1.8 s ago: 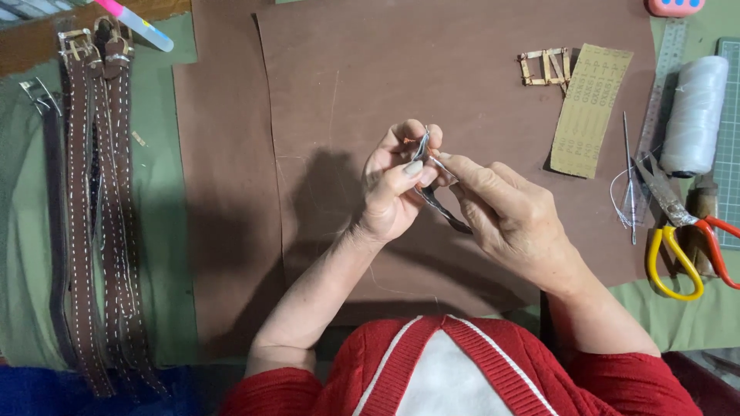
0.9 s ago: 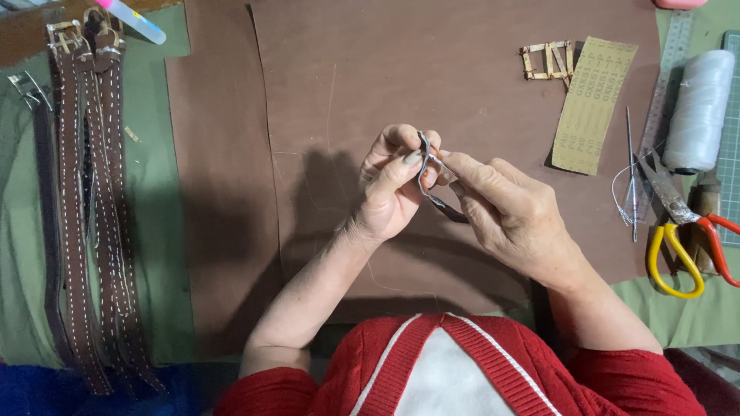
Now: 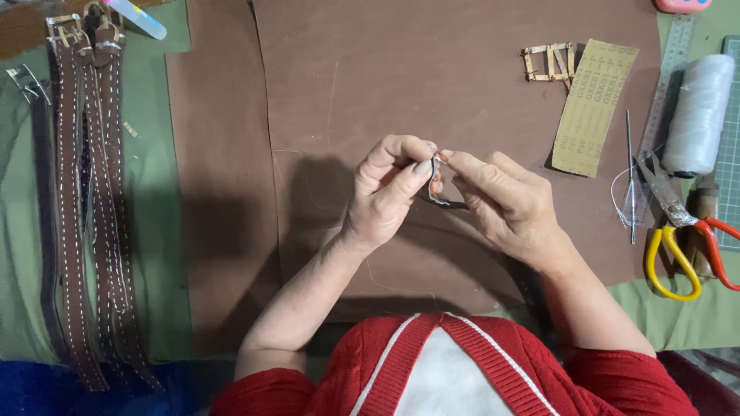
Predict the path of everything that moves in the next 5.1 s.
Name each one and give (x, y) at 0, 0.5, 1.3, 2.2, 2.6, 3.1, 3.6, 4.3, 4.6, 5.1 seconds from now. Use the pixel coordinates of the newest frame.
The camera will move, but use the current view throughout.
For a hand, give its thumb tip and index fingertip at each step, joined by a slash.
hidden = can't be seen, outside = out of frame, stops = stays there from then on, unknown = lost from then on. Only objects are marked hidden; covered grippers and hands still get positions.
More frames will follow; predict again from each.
black leather strap: (458, 206) (481, 242) (492, 233) (498, 231) (498, 241) (494, 246) (497, 264) (507, 277) (511, 279) (504, 285)
awl with pale wooden handle: hidden hidden hidden hidden (465, 166) (478, 179) (461, 193) (459, 196) (460, 209) (453, 214)
left hand: (424, 166)/(424, 158) (449, 177)/(450, 159) (466, 173)/(472, 146) (471, 165)/(474, 152) (456, 157)/(461, 145) (425, 160)/(428, 150) (411, 178)/(413, 166) (442, 195)/(444, 167) (430, 188)/(419, 139) (438, 191)/(436, 167)
right hand: (461, 181)/(448, 161) (449, 173)/(443, 171) (474, 162)/(471, 170) (482, 149)/(473, 164) (461, 172)/(456, 150) (467, 189)/(479, 166) (454, 204)/(463, 182) (453, 205)/(446, 188) (467, 213)/(452, 184) (465, 217)/(440, 200)

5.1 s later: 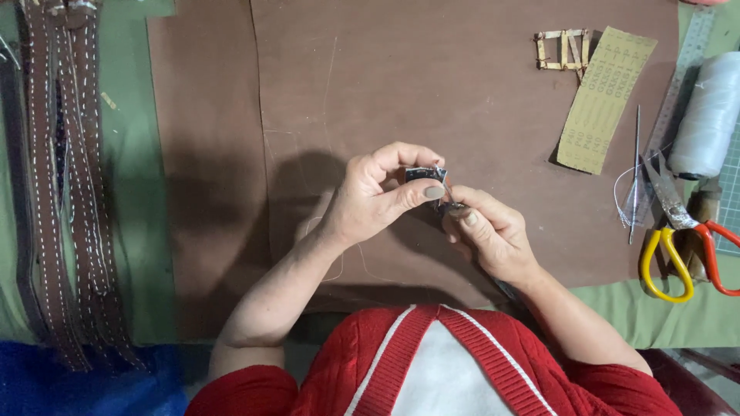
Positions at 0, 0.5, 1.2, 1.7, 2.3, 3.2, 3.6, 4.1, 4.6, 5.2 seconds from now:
black leather strap: (506, 289) (499, 293) (505, 301) (503, 300) (505, 303) (498, 290) (487, 282) (487, 283) (496, 291) (498, 290)
awl with pale wooden handle: (456, 209) (452, 213) (453, 218) (447, 215) (439, 216) (449, 210) (453, 210) (452, 210) (452, 206) (446, 208)
left hand: (442, 186)/(441, 159) (433, 165)/(438, 161) (431, 191)/(432, 167) (418, 169)/(426, 162) (424, 172)/(420, 186) (430, 165)/(442, 139) (419, 152)/(438, 126) (416, 150)/(421, 155) (420, 149)/(418, 152) (414, 149)/(413, 159)
right hand: (468, 214)/(443, 194) (466, 212)/(440, 199) (462, 215)/(435, 206) (453, 217)/(435, 203) (435, 222)/(430, 202) (443, 212)/(431, 196) (460, 210)/(436, 202) (458, 210)/(436, 202) (463, 203)/(438, 195) (453, 209)/(433, 201)

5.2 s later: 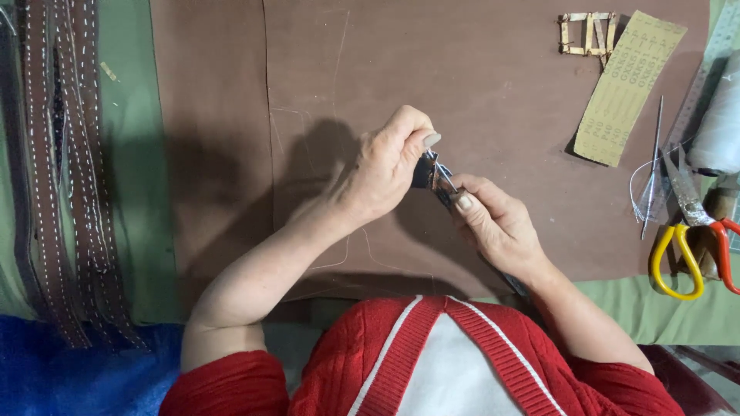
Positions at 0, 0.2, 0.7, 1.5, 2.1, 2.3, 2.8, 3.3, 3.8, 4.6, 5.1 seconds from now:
black leather strap: (512, 282) (513, 285) (514, 285) (494, 262) (498, 264) (500, 264) (494, 264) (489, 249) (457, 210) (403, 103) (383, 70)
awl with pale wooden handle: (458, 195) (458, 196) (470, 221) (477, 198) (472, 192) (486, 175) (478, 183) (477, 163) (501, 150) (463, 137) (484, 105)
left hand: (430, 131)/(428, 142) (432, 133)/(430, 139) (436, 141)/(436, 146) (433, 161)/(444, 151) (426, 160)/(441, 150) (432, 163)/(446, 155) (430, 154)/(446, 145) (441, 125)/(453, 111) (406, 73)/(412, 47) (363, 20)/(362, 32) (299, 18)/(298, 14)
right hand: (465, 197)/(444, 188) (466, 197)/(444, 189) (480, 206)/(449, 215) (480, 202)/(470, 185) (471, 210)/(464, 189) (473, 184)/(492, 159) (472, 200)/(474, 177) (456, 177)/(463, 156) (463, 159)/(476, 129) (434, 154)/(436, 137) (467, 132)/(473, 121)

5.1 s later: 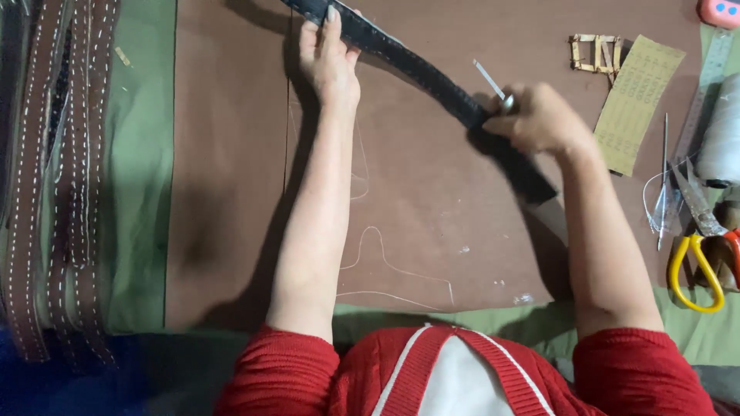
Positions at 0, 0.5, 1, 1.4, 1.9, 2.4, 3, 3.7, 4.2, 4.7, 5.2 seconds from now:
black leather strap: (410, 66) (420, 43) (460, 10) (433, 19) (420, 16) (418, 19) (527, 55) (513, 228) (494, 193) (443, 167) (522, 232)
awl with pale wooden handle: (508, 104) (539, 58) (523, 52) (524, 46) (521, 49) (518, 47) (632, 50) (573, 38) (494, 69) (489, 141) (681, 247)
left hand: (332, 12)/(330, 9) (364, 11)/outside (422, 30)/(396, 17) (455, 48)/(444, 60) (445, 34)/(438, 46) (445, 39)/(443, 37) (502, 79)/(490, 46) (517, 77)/(515, 38) (426, 33)/(420, 21) (377, 2)/(376, 9) (459, 44)/(453, 45)
right hand: (490, 130)/(496, 120) (502, 85)/(505, 71) (482, 74)/(490, 60) (499, 43)/(483, 55) (482, 66)/(477, 56) (480, 61)/(483, 53) (586, 59)/(595, 40) (522, 52)/(537, 40) (460, 96)/(464, 88) (463, 182)/(426, 150) (614, 344)/(597, 325)

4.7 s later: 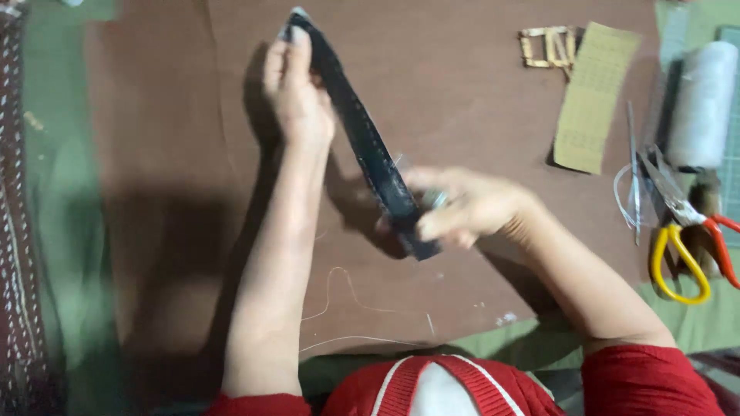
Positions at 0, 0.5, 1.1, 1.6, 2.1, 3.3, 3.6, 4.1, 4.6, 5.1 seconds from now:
black leather strap: (399, 208) (495, 261) (418, 249) (417, 246) (414, 242) (415, 252) (419, 254) (415, 254) (415, 243) (413, 237)
awl with pale wooden handle: (432, 200) (655, 377) (502, 214) (502, 214) (502, 214) (502, 214) (427, 255) (485, 224) (450, 74) (416, 59)
scissors with yellow and red handles: (684, 215) (684, 215) (684, 215) (683, 216) (643, 260) (616, 236) stops
left hand: (300, 34)/(300, 41) (397, 69)/(392, 70) (388, 94)/(379, 82) (386, 96)/(379, 83) (384, 98)/(377, 84) (379, 99)/(374, 85) (385, 97)/(377, 81) (383, 103)/(378, 83) (382, 118)/(373, 85) (384, 117)/(377, 88)
right hand: (417, 233)/(377, 193) outside/(579, 384) (697, 156)/(710, 146) (676, 229)/(701, 215) (642, 275)/(637, 272) (623, 193)/(619, 188) (449, 269)/(449, 228) (496, 222)/(507, 202) (479, 50)/(495, 42) (437, 38)/(458, 41)

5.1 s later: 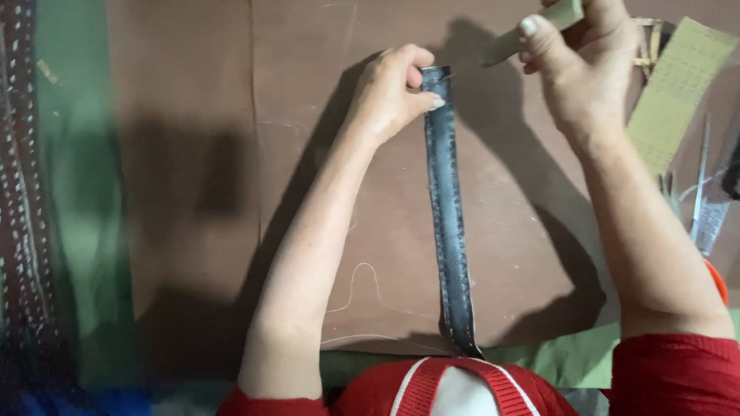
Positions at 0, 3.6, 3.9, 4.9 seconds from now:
awl with pale wooden handle: (509, 43) (451, 36) (450, 36) outside
metal tool with thick dark wooden handle: hidden outside (581, 8) (470, 50)
left hand: (433, 102)/(431, 69) (462, 53)/(465, 24) (467, 59)/(463, 41) (431, 16)/(404, 17)
right hand: (522, 16)/(546, 23) outside (564, 53)/(596, 25) (450, 80)/(474, 46)

